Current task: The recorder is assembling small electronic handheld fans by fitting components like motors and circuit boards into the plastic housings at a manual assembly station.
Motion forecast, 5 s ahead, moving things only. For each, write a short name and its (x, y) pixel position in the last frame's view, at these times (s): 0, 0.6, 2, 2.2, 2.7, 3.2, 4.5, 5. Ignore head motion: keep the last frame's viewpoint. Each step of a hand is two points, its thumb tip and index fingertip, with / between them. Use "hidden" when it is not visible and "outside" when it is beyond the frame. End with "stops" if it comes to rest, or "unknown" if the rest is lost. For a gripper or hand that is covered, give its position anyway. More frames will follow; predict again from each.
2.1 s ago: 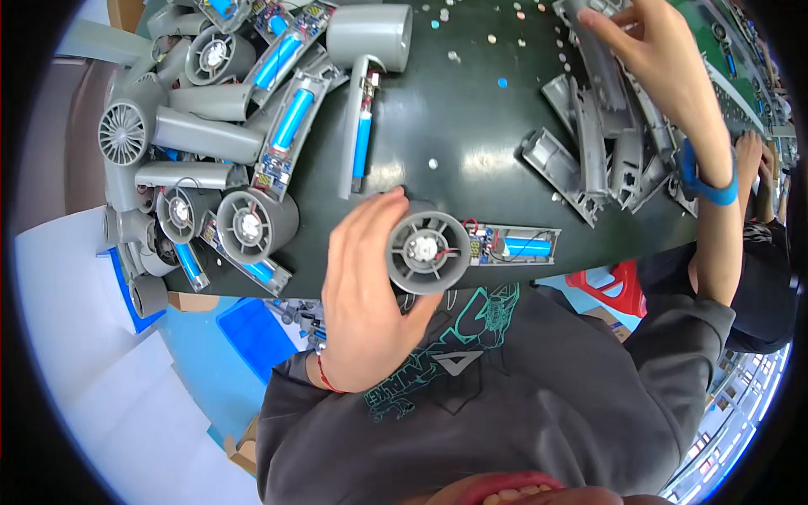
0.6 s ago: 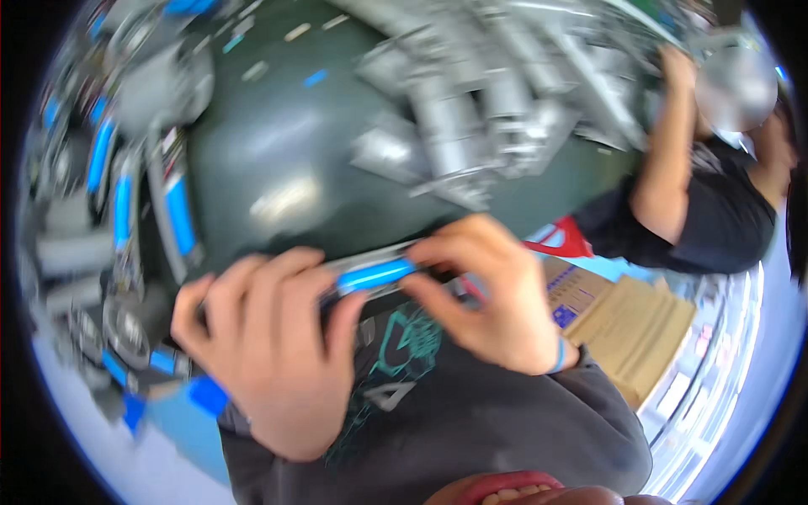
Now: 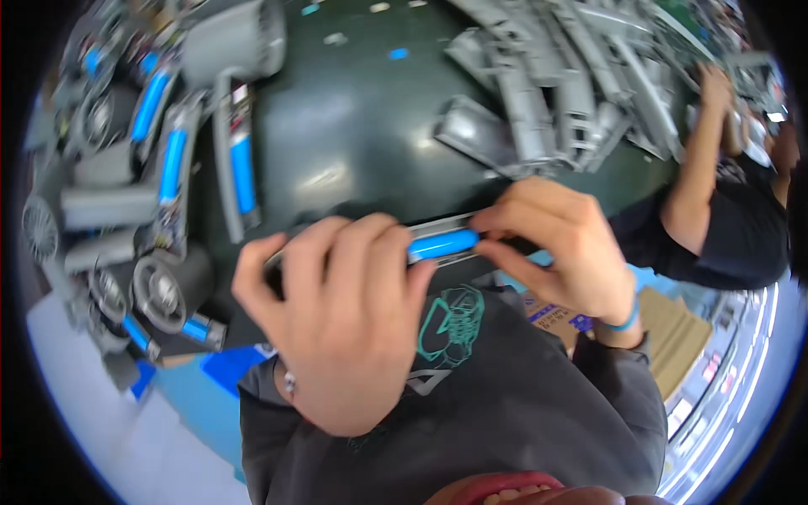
gray handheld fan body with blue battery: (401, 250) (382, 255) (378, 260) (378, 255) (386, 242) (381, 261) (369, 255) (368, 254)
left hand: (416, 263)/(390, 239) (413, 260)/(386, 241) (361, 284)/(360, 194) (362, 281)/(360, 221) (369, 280)/(374, 275) (376, 287)/(357, 267) (362, 271)/(322, 222) (362, 277)/(297, 229)
right hand: (487, 253)/(482, 229) (488, 245)/(473, 220) (391, 245)/(375, 227) (407, 253)/(389, 248) (430, 265)/(408, 257) (412, 253)/(390, 231) (394, 238)/(380, 226) (392, 231)/(375, 215)

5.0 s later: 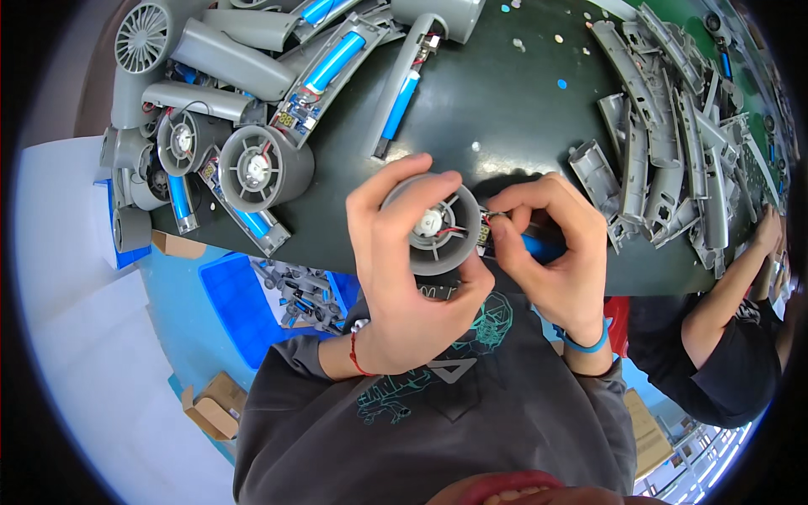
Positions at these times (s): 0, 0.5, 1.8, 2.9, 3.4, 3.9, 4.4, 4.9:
gray handheld fan body with blue battery: (480, 231) (461, 224) (516, 232) (492, 236) (476, 230) (484, 247) (503, 262) (545, 309)
gray plastic handle cover: hidden hidden (569, 256) (541, 257) (530, 251) (539, 267) (542, 276) (566, 299)
left hand: (456, 249)/(451, 176) (437, 241)/(431, 177) (507, 265)/(511, 166) (483, 265)/(506, 181) (456, 261)/(500, 216) (466, 274)/(503, 231) (489, 288)/(523, 247) (538, 347)/(562, 283)
right hand: (502, 223)/(500, 202) (550, 244)/(568, 201) (576, 298)/(603, 245) (537, 291)/(566, 242) (526, 292)/(553, 242) (546, 303)/(551, 255) (531, 305)/(556, 254) (550, 344)/(584, 266)

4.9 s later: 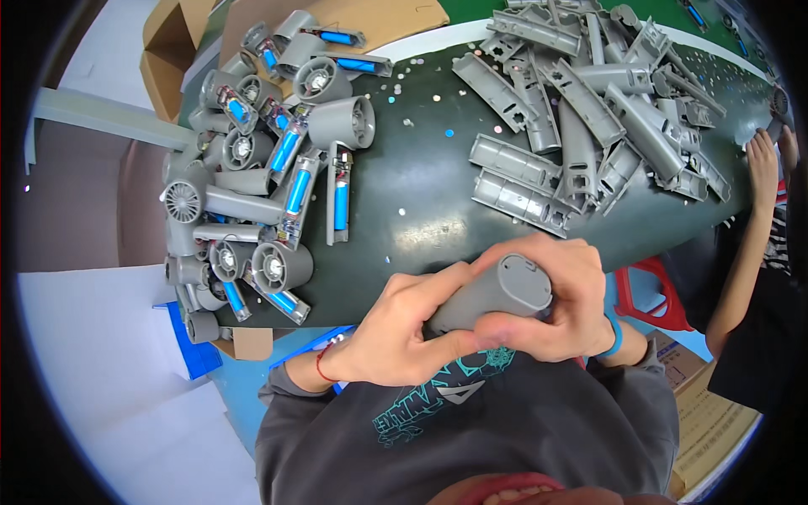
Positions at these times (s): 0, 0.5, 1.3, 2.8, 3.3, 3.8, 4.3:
gray handheld fan body with blue battery: (467, 309) (486, 356) (469, 372) (433, 266) (433, 267) (434, 271) (427, 273)
gray plastic handle cover: (486, 297) (505, 302) (490, 326) (477, 267) (476, 263) (477, 268) (469, 272)
left hand: (487, 343)/(492, 286) (487, 312)/(529, 339) (511, 363)/(522, 323) (443, 299)/(386, 216) (445, 310)/(385, 218) (446, 315)/(387, 221) (442, 305)/(386, 226)
right hand: (468, 334)/(478, 265) (525, 271)/(468, 217) (479, 272)/(481, 279) (487, 299)/(482, 239) (481, 302)/(473, 237) (481, 303)/(474, 239) (472, 305)/(468, 243)

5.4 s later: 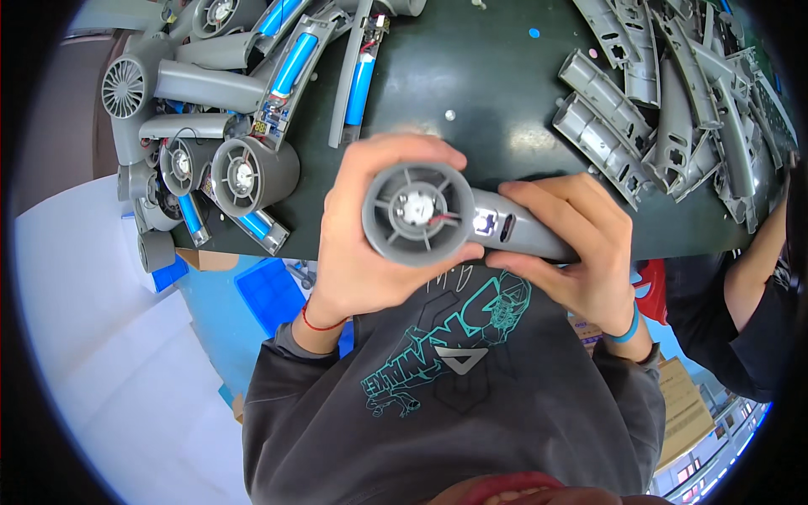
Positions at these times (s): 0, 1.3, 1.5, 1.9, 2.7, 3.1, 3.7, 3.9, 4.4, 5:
gray handheld fan body with blue battery: (467, 220) (469, 205) (470, 203) (451, 174) (559, 182) (535, 217) (448, 191) stops
gray plastic handle cover: (525, 231) (537, 236) (538, 240) (530, 216) (578, 251) (574, 263) (531, 212) (513, 225) stops
gray plastic handle cover: (735, 141) (735, 141) (735, 141) (735, 141) (735, 141) (735, 141) (735, 141) (735, 141) (744, 128) (743, 124)
left hand: (480, 265)/(436, 153) (529, 254)/(349, 102) (531, 250)/(361, 107) (507, 209)/(346, 91) (585, 236)/(514, 59) (559, 258)/(464, 105) (449, 229)/(419, 132) (476, 236)/(416, 98) (629, 212)/(668, 164) (646, 108)/(662, 92)
right hand: (501, 261)/(514, 187) (526, 244)/(560, 188) (527, 250)/(565, 198) (544, 259)/(571, 195) (580, 250)/(550, 267) (557, 267)/(542, 283) (607, 246)/(626, 211) (681, 227)/(712, 211) (710, 165)/(739, 141) (724, 163)/(748, 137)

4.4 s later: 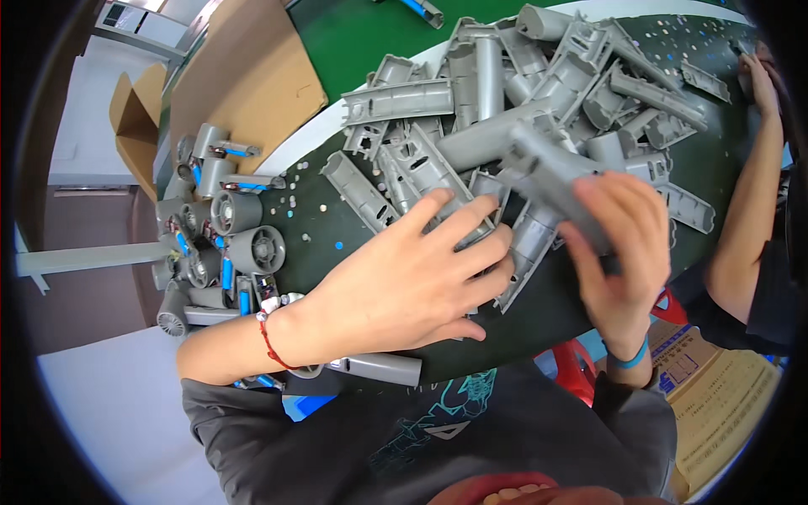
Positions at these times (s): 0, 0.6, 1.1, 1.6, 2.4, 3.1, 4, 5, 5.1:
gray handheld fan body with blue battery: (331, 362) (331, 362) (331, 362) (331, 362) (350, 349) (368, 337) (328, 384) (163, 78) (163, 78)
gray plastic handle cover: (376, 367) (376, 367) (376, 367) (376, 367) (383, 362) (389, 358) (358, 395) (163, 89) (163, 89)
metal tweezers: hidden hidden hidden hidden (422, 328) (394, 356) (359, 314) (326, 295) (326, 295)
gray handheld fan body with blue battery: (409, 4) (409, 4) (409, 4) (409, 4) (409, 4) (409, 4) (409, 4) (409, 4) (294, 58)
gray plastic handle cover: (558, 184) (556, 180) (560, 203) hidden hidden hidden hidden hidden hidden
left hand: (466, 330)/(499, 270) (454, 234)/(470, 202) (489, 205)/(489, 196) (464, 216)/(460, 198) (329, 380)/(305, 353) (339, 361)/(306, 325) (318, 410)/(258, 355) (360, 337)/(347, 328) (362, 342)/(349, 334)
right hand: (574, 227)/(587, 184) (596, 208)/(603, 163) (575, 250)/(568, 237) (585, 261)/(594, 226) (448, 326)/(441, 305) (390, 378)/(396, 321) (393, 348)/(377, 313) (265, 51)/(280, 20) (296, 46)/(304, 6)

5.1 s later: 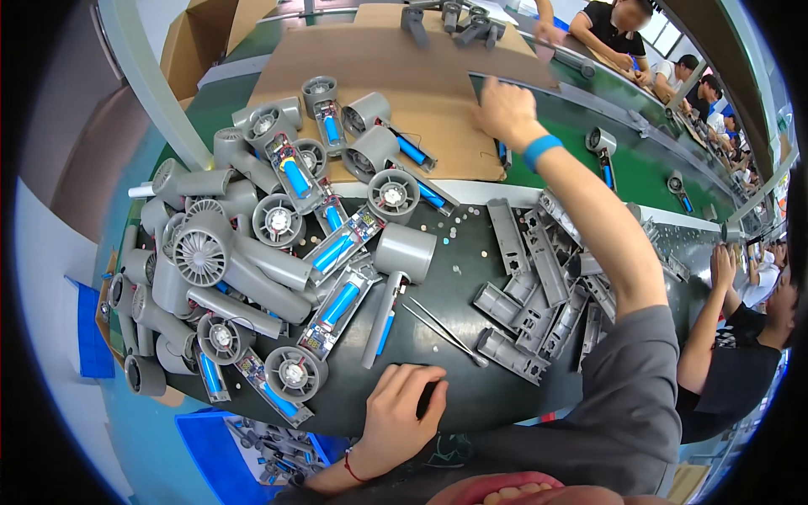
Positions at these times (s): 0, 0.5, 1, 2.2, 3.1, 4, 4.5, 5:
gray handheld fan body with blue battery: (501, 134) (562, 189) (433, 405) (429, 406) (425, 392) (427, 400) (430, 401) (450, 400)
left hand: (442, 387)/(440, 375) (453, 408)/(427, 369) (428, 422)/(437, 379) (471, 409)/(462, 401) (458, 405)/(450, 387) (464, 411)/(470, 392) (467, 415)/(470, 395) (436, 419)/(454, 374)
right hand: (464, 113)/(487, 91) (588, 217)/(570, 196) (496, 415)/(493, 401) (482, 424)/(491, 412) (491, 407)/(494, 389) (526, 406)/(511, 391) (511, 416)/(508, 395) (463, 406)/(459, 383)

